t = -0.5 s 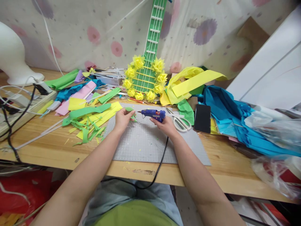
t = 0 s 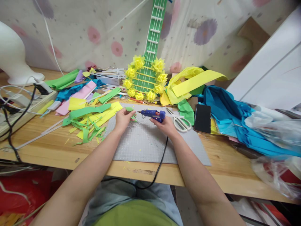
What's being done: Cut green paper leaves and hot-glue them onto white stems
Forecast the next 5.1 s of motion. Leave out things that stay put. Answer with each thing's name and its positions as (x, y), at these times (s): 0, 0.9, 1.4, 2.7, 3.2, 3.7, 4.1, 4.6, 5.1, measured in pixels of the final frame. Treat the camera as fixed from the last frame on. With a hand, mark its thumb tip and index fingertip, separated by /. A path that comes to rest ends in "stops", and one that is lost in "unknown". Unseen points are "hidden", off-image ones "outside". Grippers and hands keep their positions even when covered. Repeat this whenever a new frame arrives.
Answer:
blue hot glue gun: (155, 114) (155, 115) (156, 114) (164, 110) stops
green paper leaf with white stem: (129, 109) (129, 109) (126, 108) (116, 108) (118, 108) (118, 107) (118, 108) (125, 111) (129, 113)
green paper leaf: hidden hidden hidden (130, 115) (130, 115) (131, 114) (136, 113) (145, 110) (148, 109)
left hand: (136, 111)/(134, 111) (136, 111)/(134, 111) (133, 108)/(131, 109) (123, 107)/(121, 107) (124, 107)/(122, 107) (125, 107)/(122, 107) (125, 107)/(123, 108) (132, 113)/(129, 112) (135, 116)/(133, 115)
right hand: (151, 119)/(153, 122) (151, 120)/(152, 120) (152, 119)/(154, 122) (140, 124)/(140, 122) (145, 122)/(143, 121) (137, 120)/(134, 117) (139, 115)/(142, 112) (146, 113)/(147, 109) (146, 111)/(150, 107)

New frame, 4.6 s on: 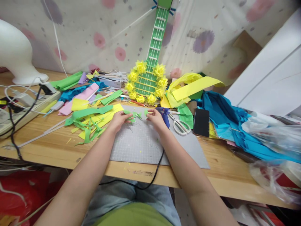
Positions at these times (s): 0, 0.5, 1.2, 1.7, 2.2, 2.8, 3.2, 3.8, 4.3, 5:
green paper leaf with white stem: (127, 112) (130, 114) (126, 111) (133, 115) (134, 116) (134, 116) (133, 115) stops
green paper leaf: (146, 112) (149, 111) (149, 113) (141, 114) (140, 115) (140, 115) (139, 114) (132, 113) stops
left hand: (134, 115)/(131, 114) (137, 118)/(134, 116) (132, 113)/(129, 113) (139, 120)/(136, 118) (140, 121)/(137, 120) (140, 121)/(138, 120) (139, 119)/(137, 118) (137, 116)/(133, 115) stops
right hand: (147, 115)/(148, 111) (147, 113)/(151, 110) (150, 116)/(152, 109) (142, 117)/(144, 112) (141, 118)/(143, 113) (141, 117)/(144, 112) (140, 118)/(146, 111) (137, 120)/(144, 113) (138, 121)/(141, 115) (138, 121)/(141, 116)

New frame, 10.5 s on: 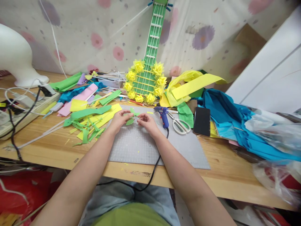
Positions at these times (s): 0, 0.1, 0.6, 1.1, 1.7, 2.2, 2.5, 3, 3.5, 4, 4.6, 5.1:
green paper leaf with white stem: (129, 113) (129, 115) (129, 114) (128, 114) (128, 115) (128, 115) (128, 115) (128, 115) (128, 115) (130, 113) (120, 110) (113, 110)
green paper leaf: (130, 113) (129, 115) (129, 114) (128, 114) (128, 115) (129, 115) (128, 115) (128, 115) (129, 115) (130, 113) (120, 110) (113, 110)
left hand: (135, 114)/(131, 112) (136, 117)/(132, 112) (137, 117)/(133, 111) (137, 116)/(133, 115) (138, 116)/(133, 116) (137, 116)/(133, 115) (137, 117)/(132, 115) (136, 116)/(133, 115) (137, 115)/(133, 115) (136, 114)/(132, 112) (126, 109)/(121, 107) (119, 108)/(113, 106)
right hand: (137, 120)/(139, 117) (137, 120)/(139, 117) (137, 120)/(139, 117) (136, 121)/(138, 118) (137, 121)/(138, 118) (137, 121)/(138, 118) (137, 121)/(138, 118) (138, 117)/(139, 118) (139, 115)/(140, 118) (141, 114)/(142, 116) (144, 116)/(145, 114) (143, 119)/(143, 118)

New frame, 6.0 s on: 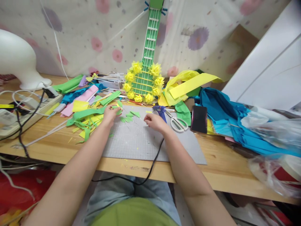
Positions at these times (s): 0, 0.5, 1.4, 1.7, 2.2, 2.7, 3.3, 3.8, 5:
white-handled scissors: (175, 121) (174, 121) (191, 92) (133, 103) (132, 113) (131, 114) (132, 115) (133, 115) (138, 117)
green paper leaf with white stem: (116, 108) (116, 112) (118, 113) (113, 113) (117, 114) (119, 116) (120, 116) (120, 117) (118, 113)
green paper leaf: (116, 108) (116, 112) (118, 113) (113, 113) (117, 114) (119, 116) (120, 116) (120, 117) (118, 113)
left hand: (121, 108)/(117, 106) (122, 111)/(118, 110) (119, 109)/(117, 109) (113, 108)/(112, 108) (118, 110)/(116, 109) (121, 112)/(121, 110) (122, 112)/(121, 111) (122, 112)/(121, 111) (117, 110)/(117, 109)
right hand: (147, 122)/(145, 123) (176, 124)/(181, 121) (179, 101)/(183, 99) (131, 111)/(138, 109) (132, 121)/(135, 110) (131, 121)/(135, 115) (133, 120)/(136, 115) (134, 120)/(135, 116) (140, 121)/(142, 116)

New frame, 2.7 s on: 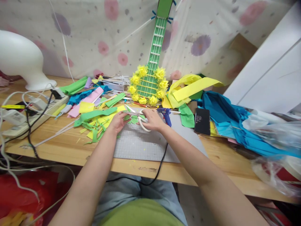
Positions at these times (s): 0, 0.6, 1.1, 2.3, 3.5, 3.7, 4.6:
white-handled scissors: (138, 116) (139, 116) (139, 117) (144, 118) (140, 112) stops
right hand: (138, 122)/(142, 117) (139, 122)/(142, 117) (140, 121)/(141, 118) (146, 122)/(148, 118) (140, 116)/(143, 111) (140, 117)/(142, 111) (142, 115)/(144, 110)

